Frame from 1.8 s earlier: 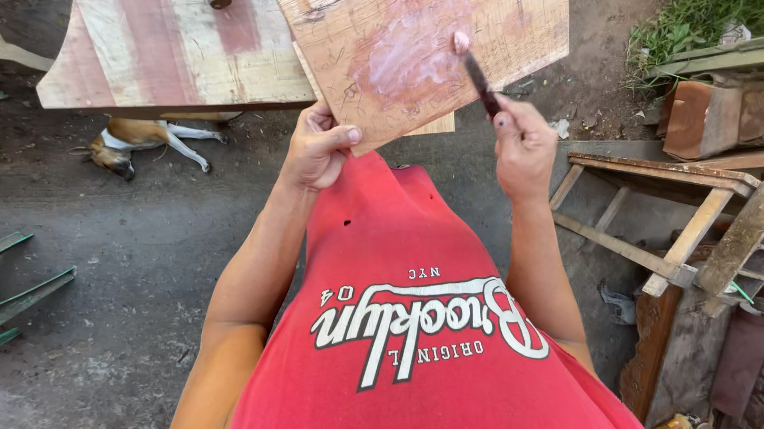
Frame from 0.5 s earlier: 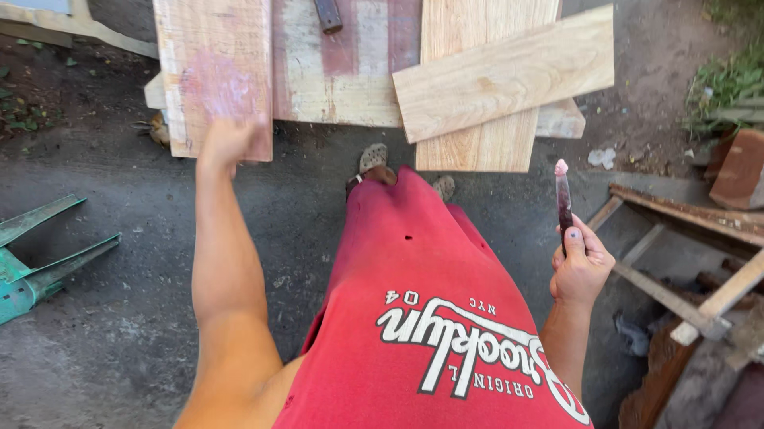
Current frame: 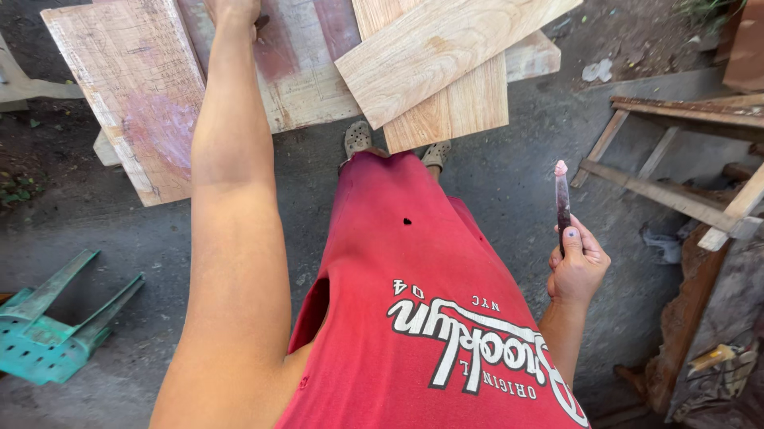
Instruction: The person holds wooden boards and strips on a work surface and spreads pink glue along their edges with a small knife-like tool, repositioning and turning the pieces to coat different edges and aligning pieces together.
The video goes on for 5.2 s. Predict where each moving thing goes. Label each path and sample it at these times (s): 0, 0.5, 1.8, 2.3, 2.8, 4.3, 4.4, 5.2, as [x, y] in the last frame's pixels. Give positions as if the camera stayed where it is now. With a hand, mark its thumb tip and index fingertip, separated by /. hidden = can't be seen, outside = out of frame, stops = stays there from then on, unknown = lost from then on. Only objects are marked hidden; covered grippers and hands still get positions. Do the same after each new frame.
small dark-handled knife: [563, 210] [571, 185] [488, 168] [472, 194] [370, 142] [607, 86] [606, 95] [597, 185]
narrow light wooden plank: [454, 43] [454, 43] [454, 43] [454, 43] [454, 43] outside outside [552, 31]
right hand: [571, 226]/[567, 214] [581, 205]/[576, 193] [493, 205]/[478, 212] [487, 220]/[478, 228] [393, 171]/[391, 185] [589, 108]/[577, 114] [588, 117]/[576, 122] [579, 193]/[569, 195]

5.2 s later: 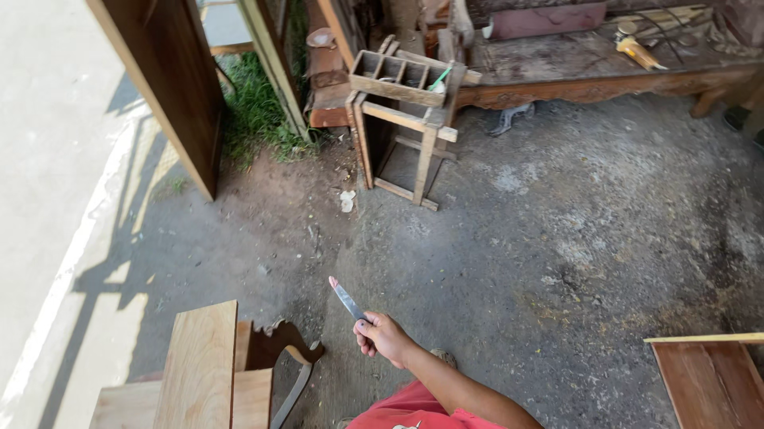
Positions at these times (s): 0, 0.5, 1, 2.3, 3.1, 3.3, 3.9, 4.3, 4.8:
small dark-handled knife: [352, 307] [454, 268] [446, 275] [267, 351] [192, 404] [206, 406] outside outside outside
narrow light wooden plank: [198, 387] [324, 320] [284, 335] outside outside outside outside outside outside
left hand: [211, 413]/[202, 402] [292, 324]/[276, 311] [275, 401]/[254, 387] outside outside outside outside outside outside
right hand: [359, 323]/[359, 334] [457, 282]/[454, 291] [449, 289]/[447, 298] [287, 358]/[281, 359] [207, 409]/[203, 410] [224, 408]/[220, 408] outside outside outside

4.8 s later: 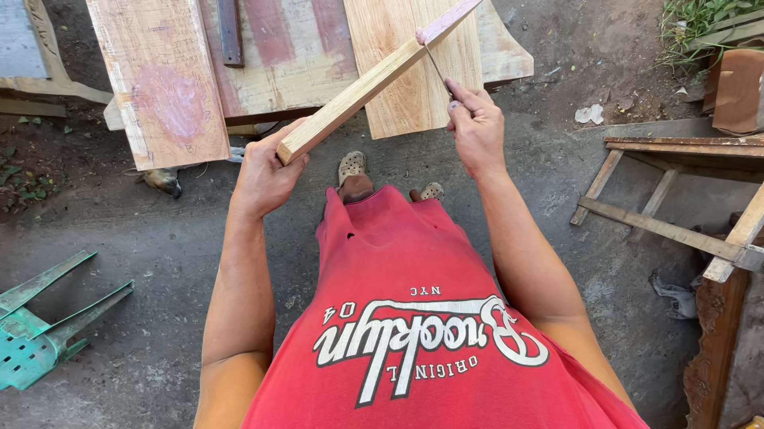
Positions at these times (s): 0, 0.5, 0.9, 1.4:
small dark-handled knife: [442, 77] [450, 81] [455, 79] [464, 66]
right hand: [451, 106]/[446, 83] [470, 105]/[465, 81] [473, 101]/[465, 77] [484, 89]/[475, 69]

